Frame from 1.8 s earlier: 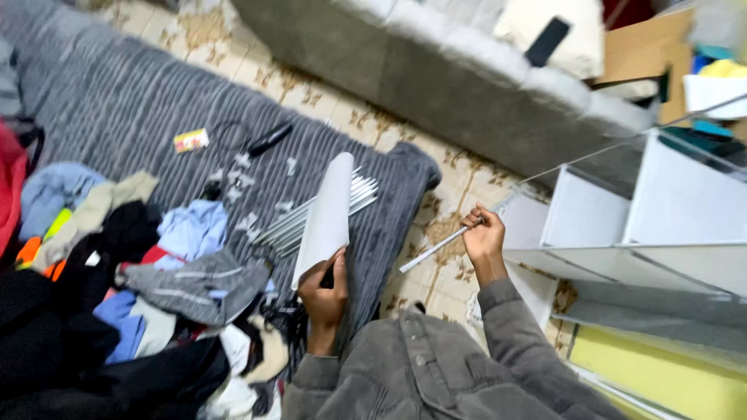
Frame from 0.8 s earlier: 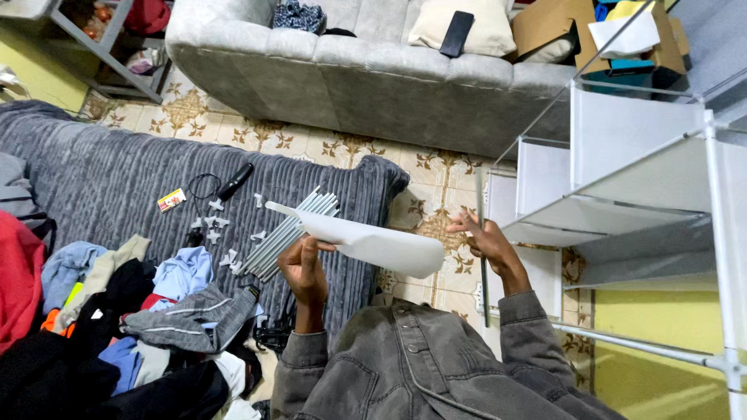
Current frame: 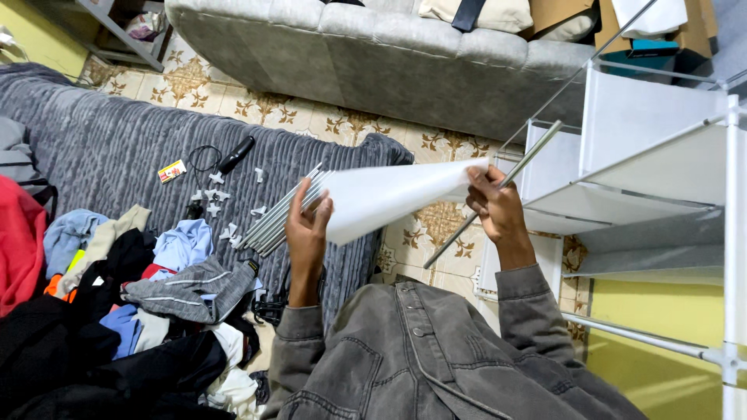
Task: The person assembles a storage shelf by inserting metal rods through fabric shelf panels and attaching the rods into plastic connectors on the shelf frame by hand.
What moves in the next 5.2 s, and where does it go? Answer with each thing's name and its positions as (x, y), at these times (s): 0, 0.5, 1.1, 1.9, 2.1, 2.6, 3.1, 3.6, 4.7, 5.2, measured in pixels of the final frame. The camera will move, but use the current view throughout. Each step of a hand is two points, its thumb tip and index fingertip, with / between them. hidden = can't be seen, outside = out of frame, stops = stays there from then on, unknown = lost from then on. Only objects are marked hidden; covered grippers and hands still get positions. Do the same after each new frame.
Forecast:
white fabric shelf panel: (391, 195) (433, 163) (420, 161) (382, 179) (391, 188) (384, 186) (378, 180) (373, 178) (380, 198) (359, 191)
silver metal rod: (493, 195) (495, 190) (492, 205) (510, 215) (511, 213) (538, 204) (530, 197) (527, 200) (506, 218) (447, 209)
left hand: (328, 203)/(305, 182) (362, 220)/(371, 225) (401, 174)/(409, 179) (392, 180)/(396, 183) (385, 182)/(388, 182) (372, 183)/(370, 179) (365, 177)/(363, 173) (363, 179)/(360, 173) (377, 194)/(373, 191) (368, 190)/(366, 190)
right hand: (475, 173)/(468, 171) (494, 155)/(492, 155) (502, 160)/(509, 174) (529, 182)/(525, 180) (538, 180)/(532, 183) (575, 194)/(537, 191) (580, 193)/(544, 192) (574, 191)/(542, 193) (520, 199)/(490, 205) (499, 204)/(476, 210)

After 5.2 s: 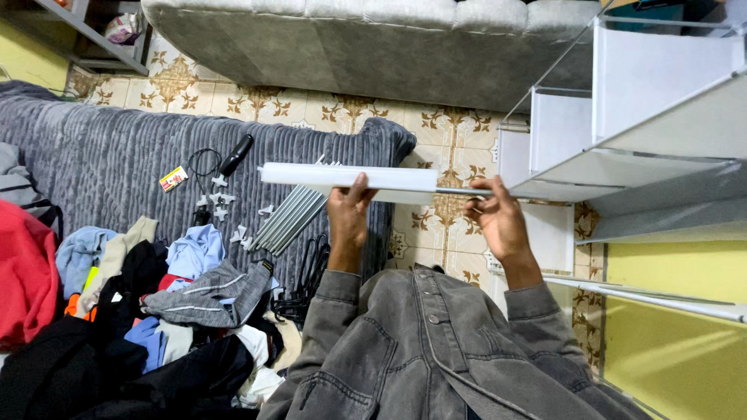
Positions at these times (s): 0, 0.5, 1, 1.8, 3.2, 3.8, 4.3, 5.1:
white fabric shelf panel: (353, 180) (353, 178) (363, 179) (369, 113) (436, 205) (461, 169) (474, 119) outside
silver metal rod: (444, 190) (445, 192) (375, 180) (377, 115) (451, 182) (465, 151) (486, 97) outside
left hand: (361, 178)/(360, 178) (366, 179)/(365, 178) (388, 182)/(387, 183) (402, 192)/(401, 178) (358, 187)/(361, 177) (377, 133)/(372, 113) (402, 67)/(401, 49) outside
right hand: (496, 181)/(474, 189) (480, 196)/(472, 193) (450, 203)/(444, 205) (433, 219)/(429, 226) (572, 168)/(546, 180) (568, 175)/(561, 180) (593, 130)/(589, 130) outside

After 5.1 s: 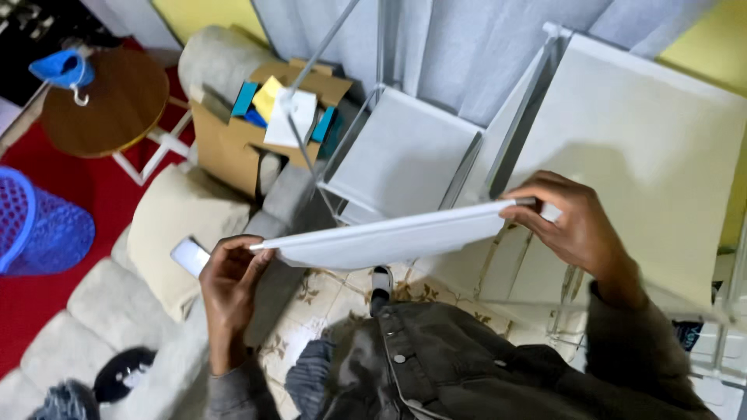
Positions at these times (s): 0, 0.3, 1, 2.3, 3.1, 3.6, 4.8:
white fabric shelf panel: (391, 239) (419, 171) (406, 142) (463, 99) (460, 82) (461, 72) (457, 71)
silver metal rod: (392, 223) (417, 136) (422, 82) (472, 54) (468, 43) stops
left hand: (269, 251)/(261, 237) (295, 136)/(296, 118) (316, 62)/(322, 47) (374, 19)/outside (368, 16)/outside (362, 21)/outside (382, 9)/outside
right hand: (507, 218)/(508, 202) (549, 160)/(553, 147) (533, 122)/(537, 112) (564, 103)/(571, 114) (560, 104)/(564, 109) (564, 80)/(574, 85) (575, 91)/(566, 88)

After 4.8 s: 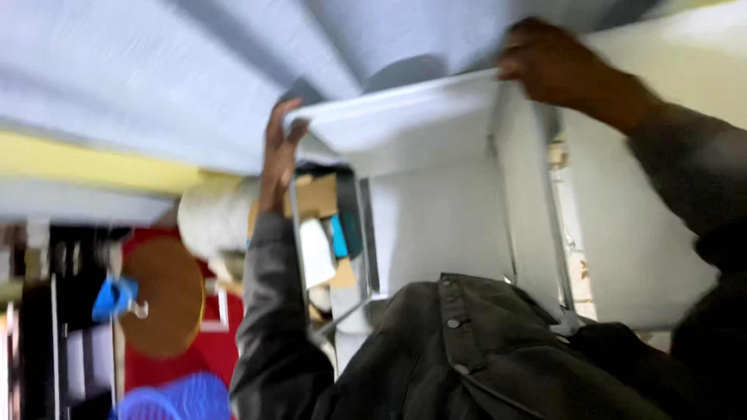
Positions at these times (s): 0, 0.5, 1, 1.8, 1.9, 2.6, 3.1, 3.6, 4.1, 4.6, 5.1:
white fabric shelf panel: (403, 123) (399, 122) (396, 121) (390, 136) (390, 136) (391, 132) (393, 126) (450, 185) stops
silver metal rod: (397, 93) (389, 94) (387, 90) (385, 102) (384, 104) (384, 101) (383, 94) (379, 111) hidden hidden hidden
left hand: (307, 122)/(301, 101) (292, 123)/(292, 121) (286, 121)/(286, 117) (290, 128)/(291, 125) (291, 130)/(292, 125) (286, 129)/(287, 121) (281, 119)/(283, 123) (294, 147)/(264, 119) (360, 321)/(355, 285) (449, 384)/(441, 358) outside
right hand: (520, 76)/(509, 78) (494, 52)/(493, 48) (499, 53)/(502, 60) (487, 72)/(491, 77) (487, 75)/(496, 85) (523, 73)/(528, 74) (520, 66)/(516, 61) (506, 110)/(501, 90) (457, 237)/(444, 217) (500, 375)/(492, 377) outside

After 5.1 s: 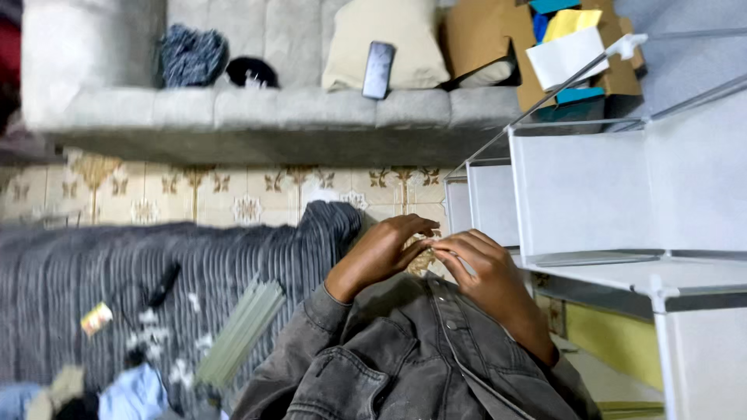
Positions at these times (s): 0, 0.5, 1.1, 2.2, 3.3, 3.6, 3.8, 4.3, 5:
silver metal rod: hidden hidden (332, 252) (332, 252) outside (445, 404) (489, 376) (577, 312) outside
left hand: (433, 245)/(435, 228) (450, 408)/(441, 376) (437, 404)/(433, 383) (226, 337)/(238, 327) (330, 411)/(337, 411) (371, 372)/(379, 376) (394, 339)/(401, 344) (421, 242)/(426, 248) (619, 79)/(618, 84)
right hand: (435, 260)/(431, 246) (448, 384)/(447, 373) outside outside outside outside outside/(511, 405) (604, 329)/(585, 317) outside

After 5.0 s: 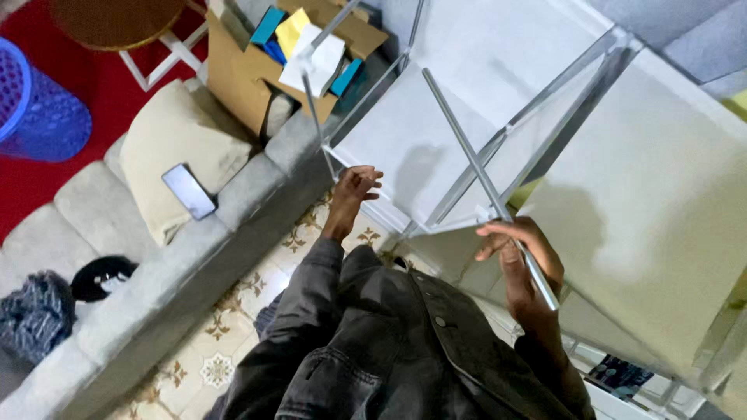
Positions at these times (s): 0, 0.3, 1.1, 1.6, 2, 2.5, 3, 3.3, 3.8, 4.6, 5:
white fabric shelf panel: (502, 58) (502, 58) (466, 74) (439, 88) (420, 77) (419, 66) (409, 70) (407, 63) (405, 80) (456, 74) (455, 78)
silver metal rod: (488, 187) (474, 143) (494, 133) (499, 158) (500, 223) (547, 246) (563, 236) (515, 227) (453, 203) (382, 141) (385, 147)
left hand: (367, 175)/(372, 170) (400, 80)/(390, 57) (396, 105)/(394, 100) (366, 128)/(372, 126) (394, 132)/(406, 128) (391, 122)/(398, 117) (391, 120)/(400, 117) (403, 122)/(413, 115) (410, 139)/(416, 132) (423, 154)/(431, 151) (295, 95)/(293, 74)
right hand: (507, 244)/(489, 227) (495, 178)/(472, 187) (501, 165)/(478, 175) (534, 221)/(504, 214) (580, 277)/(545, 258) (639, 277)/(596, 274) (651, 265)/(603, 261) (559, 250)/(553, 239) (515, 253)/(513, 232) (459, 208)/(471, 187) (458, 226)/(460, 208)

